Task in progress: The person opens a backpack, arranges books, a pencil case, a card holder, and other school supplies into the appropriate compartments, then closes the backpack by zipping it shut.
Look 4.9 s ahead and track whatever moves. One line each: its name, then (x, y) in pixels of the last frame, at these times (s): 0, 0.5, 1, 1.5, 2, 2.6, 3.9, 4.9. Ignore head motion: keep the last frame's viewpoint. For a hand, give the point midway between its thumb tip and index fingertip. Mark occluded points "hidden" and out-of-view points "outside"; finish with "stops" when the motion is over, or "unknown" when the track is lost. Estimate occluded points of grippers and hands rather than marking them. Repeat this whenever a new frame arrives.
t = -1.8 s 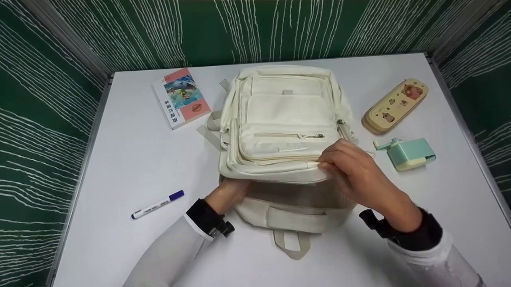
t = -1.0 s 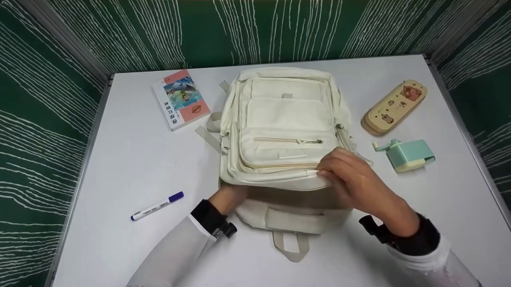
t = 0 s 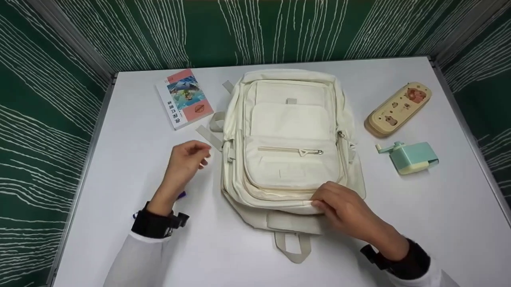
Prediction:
pink and white illustrated book: (184, 98) (184, 98) (184, 98) (185, 94) (185, 94) (186, 93) (178, 95) (246, 224)
left hand: (220, 150) (188, 125) (190, 118) (195, 116) (195, 116) (186, 112) (180, 116) (227, 188)
right hand: (322, 202) (320, 208) (319, 210) (319, 210) (319, 211) (317, 217) (324, 188) (333, 151)

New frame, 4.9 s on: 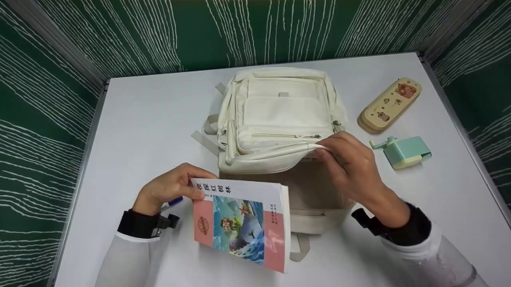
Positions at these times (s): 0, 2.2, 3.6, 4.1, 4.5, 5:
right hand: (326, 148) (325, 171) (321, 188) (355, 135) (352, 147) (349, 174)

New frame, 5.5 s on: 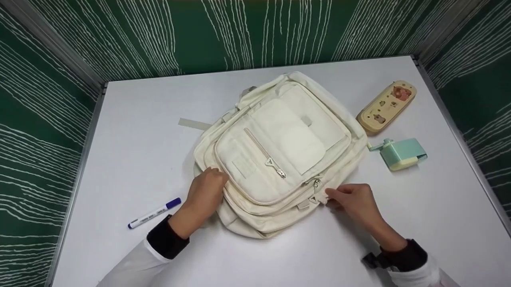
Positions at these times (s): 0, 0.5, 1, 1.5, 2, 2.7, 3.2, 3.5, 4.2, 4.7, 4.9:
cream backpack: (280, 153) (282, 152) (282, 145) (281, 141) stops
left hand: (231, 183) (228, 164) (226, 144) (224, 133) (248, 168) (287, 207) (294, 206) (293, 209) (298, 207) (293, 210) (286, 210)
right hand: (338, 193) (324, 204) (312, 201) (307, 195) (307, 195) (307, 192) (307, 190) (308, 190) (308, 192) stops

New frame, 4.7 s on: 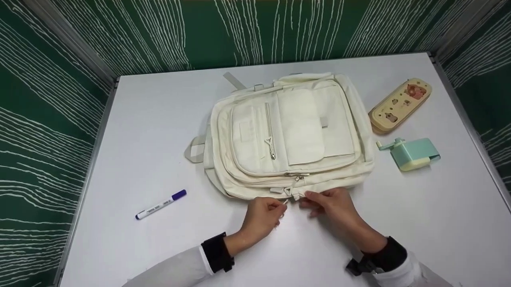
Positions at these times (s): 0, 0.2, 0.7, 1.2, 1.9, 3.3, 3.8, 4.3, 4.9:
cream backpack: (290, 137) (289, 137) (290, 138) (292, 139) (295, 140) stops
left hand: (298, 207) (291, 207) (271, 208) (255, 207) (223, 190) (217, 156) (216, 169) (225, 192) (224, 188)
right hand: (314, 192) (314, 193) (317, 195) (321, 195) (330, 194) (346, 203) (348, 199) (358, 184) (267, 196)

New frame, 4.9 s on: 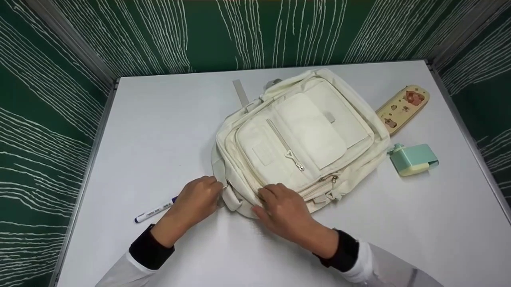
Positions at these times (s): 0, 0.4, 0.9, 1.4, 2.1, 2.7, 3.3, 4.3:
cream backpack: (300, 144) (300, 144) (298, 146) (293, 149) stops
left hand: (226, 192) (228, 193) (233, 209) (255, 222) (281, 237) (299, 237) (288, 234) (232, 212)
right hand: (269, 200) (268, 198) (281, 207) (303, 218) (327, 220) (336, 213) (344, 211) (355, 209)

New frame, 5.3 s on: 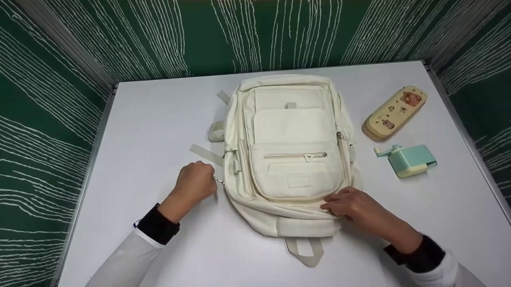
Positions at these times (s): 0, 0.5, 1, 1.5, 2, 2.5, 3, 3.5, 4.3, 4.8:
cream backpack: (291, 155) (291, 155) (291, 153) (290, 154) (287, 155) (284, 153) (284, 152) (284, 152) (282, 146) (282, 145)
left hand: (216, 181) (216, 165) (222, 153) (262, 179) (295, 216) (295, 222) (282, 225) (268, 217) (242, 194) (229, 171)
right hand: (344, 213) (340, 210) (339, 210) (337, 208) (321, 214) (306, 217) (316, 202) (366, 158) (348, 179) (334, 194)

